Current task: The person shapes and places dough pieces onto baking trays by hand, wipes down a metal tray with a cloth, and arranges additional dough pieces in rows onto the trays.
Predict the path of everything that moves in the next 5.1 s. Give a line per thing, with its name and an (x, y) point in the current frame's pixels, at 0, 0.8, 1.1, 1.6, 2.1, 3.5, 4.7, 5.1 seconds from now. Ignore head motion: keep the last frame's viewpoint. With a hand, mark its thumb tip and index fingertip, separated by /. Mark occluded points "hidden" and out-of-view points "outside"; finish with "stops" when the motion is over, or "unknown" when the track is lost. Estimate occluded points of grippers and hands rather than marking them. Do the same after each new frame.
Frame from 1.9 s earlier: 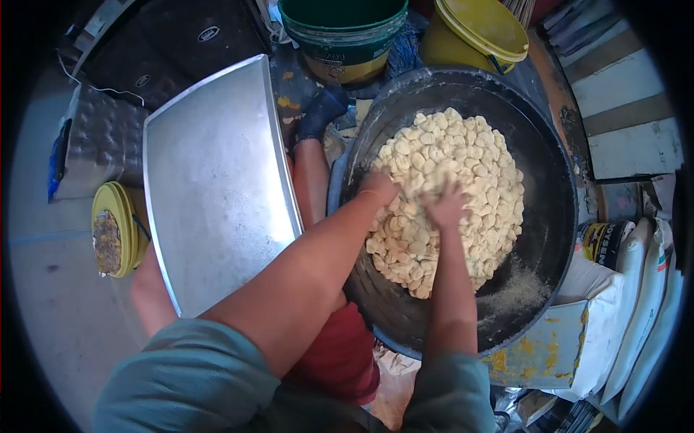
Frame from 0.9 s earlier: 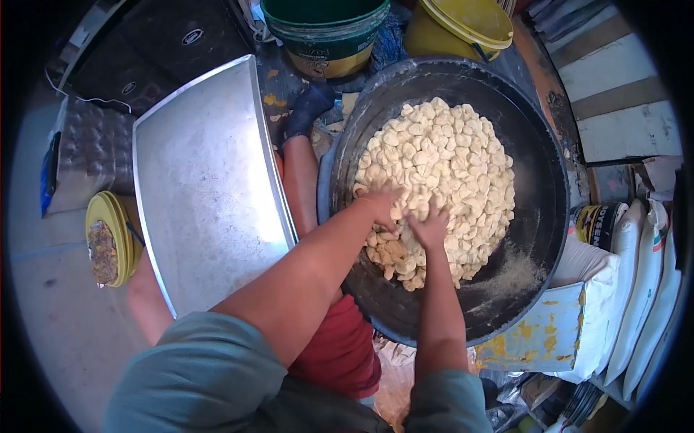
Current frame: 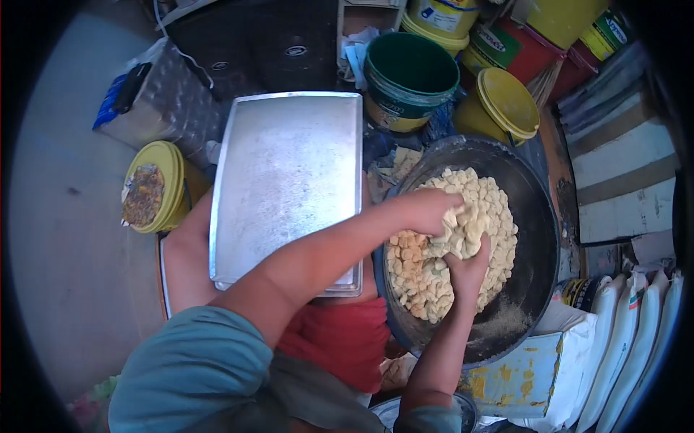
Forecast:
clump of dough pieces: (460, 231) (285, 202) (291, 206) stops
left hand: (437, 233)/(455, 208) (249, 194)/(247, 170) (236, 148)/(234, 144) (244, 122)/(245, 99) (261, 106)/(259, 93) (283, 111)/(290, 90) (243, 113)/(240, 99) (255, 125)/(252, 115)
right hand: (444, 252)/(470, 230) (266, 187)/(269, 147) (268, 144)/(261, 128) (269, 127)/(269, 107) (288, 103)/(293, 89) (309, 112)/(312, 91) (273, 135)/(273, 120) (269, 161)/(264, 149)

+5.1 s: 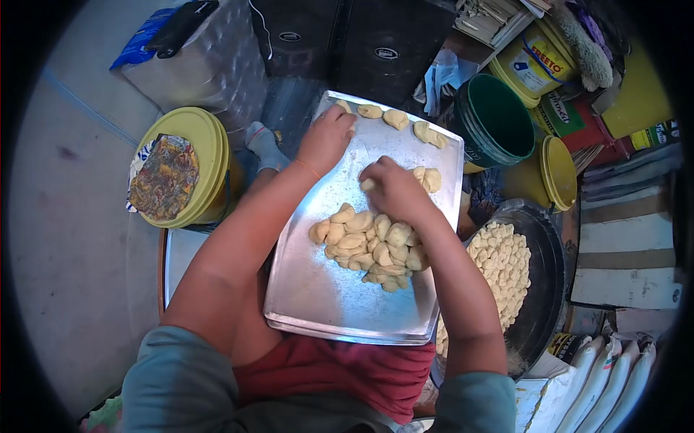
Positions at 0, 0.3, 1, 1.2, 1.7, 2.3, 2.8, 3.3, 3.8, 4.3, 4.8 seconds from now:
oval dough piece: hidden hidden hidden hidden hidden hidden (334, 208) (339, 146) stops
left hand: (357, 137)/(353, 122) (353, 123)/(351, 106) (391, 137)/(389, 128) (394, 129)/(395, 117) (421, 140)/(425, 130) (402, 180)/(405, 169) (332, 208)/(334, 201) (340, 117)/(349, 106) (366, 119)/(373, 108) (348, 109)/(350, 98) (337, 135)/(340, 118)
right hand: (370, 192)/(366, 174) (394, 151)/(400, 129) (416, 159)/(425, 146) (416, 158)/(431, 147) (443, 167)/(449, 155) (430, 186)/(427, 172) (384, 193)/(391, 179) (364, 166)/(368, 148) (364, 167)/(368, 146) (364, 167)/(369, 144) (370, 162)/(375, 146)

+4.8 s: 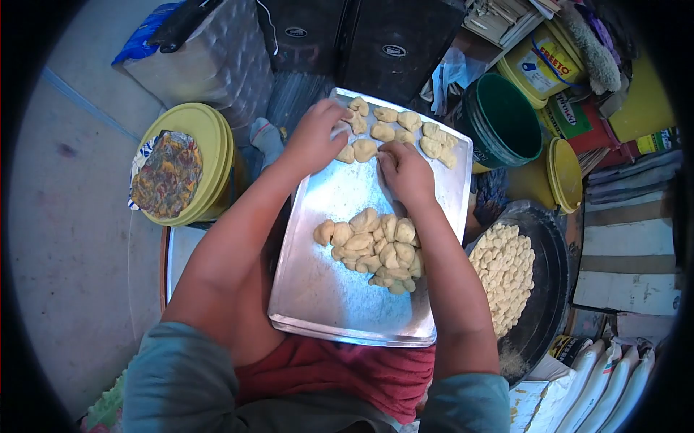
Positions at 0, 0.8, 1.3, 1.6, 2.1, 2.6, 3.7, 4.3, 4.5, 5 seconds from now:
oval dough piece: hidden hidden (375, 216) (375, 216) (365, 232) hidden (342, 158) stops
left hand: (345, 133)/(348, 116) (382, 157)/(391, 142) (408, 162)/(417, 155) (415, 162)/(420, 159) (356, 238)/(366, 226) (365, 181)/(375, 171) (422, 209)/(428, 204) (366, 197)/(367, 192) (330, 182)/(335, 173) (358, 195)/(363, 187)
right hand: (378, 161)/(384, 145) (385, 189)/(392, 172) (427, 176)/(438, 162) (447, 178)/(452, 170) (408, 213)/(407, 192) (407, 186)/(410, 169) (443, 194)/(446, 183) (433, 227)/(435, 218) (426, 211)/(425, 202) (386, 205)/(397, 191)

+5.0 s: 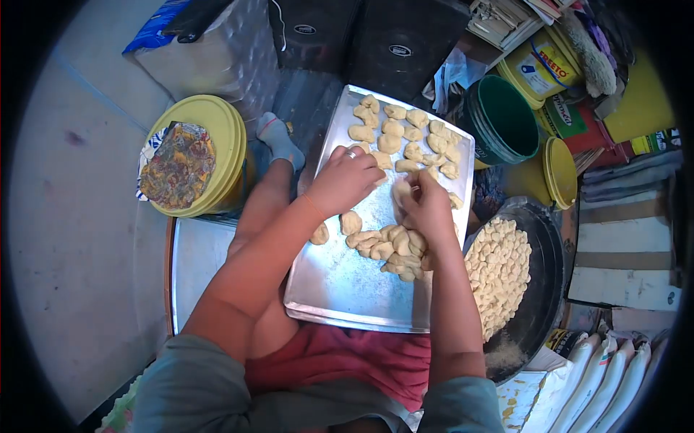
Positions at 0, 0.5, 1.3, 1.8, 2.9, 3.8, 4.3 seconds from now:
left hand: (372, 186)/(377, 179) (396, 195)/(399, 186) (420, 206)/(423, 196) (345, 244)/(352, 232) (370, 214)/(382, 205) (393, 227)/(404, 220) (412, 240)/(421, 234)
right hand: (398, 196)/(408, 184) (431, 197)/(435, 192) (453, 198)/(459, 186) (435, 248)/(434, 239) (380, 227)/(396, 204) (438, 224)/(443, 215) (428, 255)/(436, 245)

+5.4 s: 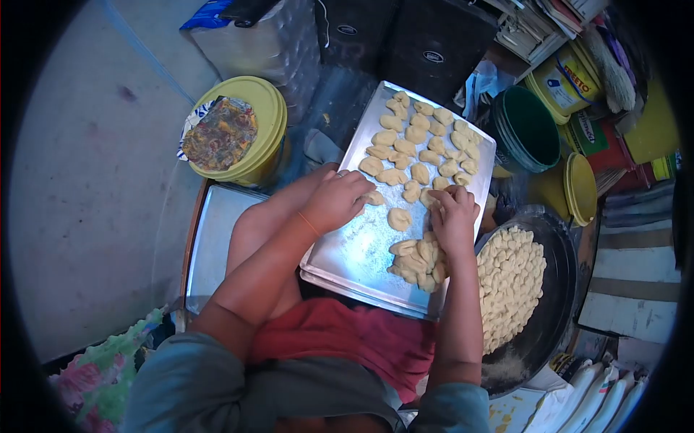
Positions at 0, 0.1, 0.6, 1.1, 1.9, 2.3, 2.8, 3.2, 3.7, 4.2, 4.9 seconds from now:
left hand: (364, 206)/(370, 191) (364, 198)/(367, 179) (367, 203)/(373, 189) (365, 192)/(370, 182) (379, 201)/(391, 192) (401, 223)/(407, 220) (434, 235)/(443, 220) (429, 230)/(429, 224) (435, 240)/(441, 228) (399, 261)/(402, 251) (367, 222)/(368, 203)
right hand: (432, 210)/(433, 194) (414, 219)/(415, 202) (392, 215)/(394, 202) (374, 228)/(373, 217) (420, 225)/(421, 213) (437, 250)/(436, 242) (457, 248)/(463, 234) (462, 240)/(467, 228) (470, 233)/(476, 227) (436, 273)/(440, 264) (391, 247)/(399, 231)

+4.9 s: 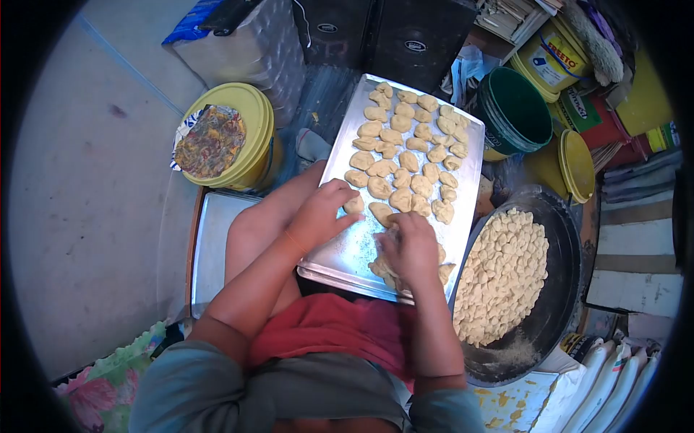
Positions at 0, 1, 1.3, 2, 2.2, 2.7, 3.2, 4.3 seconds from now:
clump of dough pieces: (387, 267) (387, 267) (387, 267) (387, 267) (387, 267) (387, 267) (372, 265) (344, 263)
left hand: (358, 213)/(357, 195) (393, 230)/(397, 218) (396, 228)/(399, 212) (429, 240)/(436, 232) (427, 239)/(435, 233) (340, 240)/(340, 236) (358, 264)/(356, 260) (336, 257)/(340, 255)
right hand: (384, 237)/(390, 220) (409, 243)/(414, 229) (419, 232)/(422, 226) (442, 252)/(451, 238) (448, 257)/(456, 247) (372, 242)/(380, 230) (408, 262)/(415, 254) (373, 244)/(379, 230)

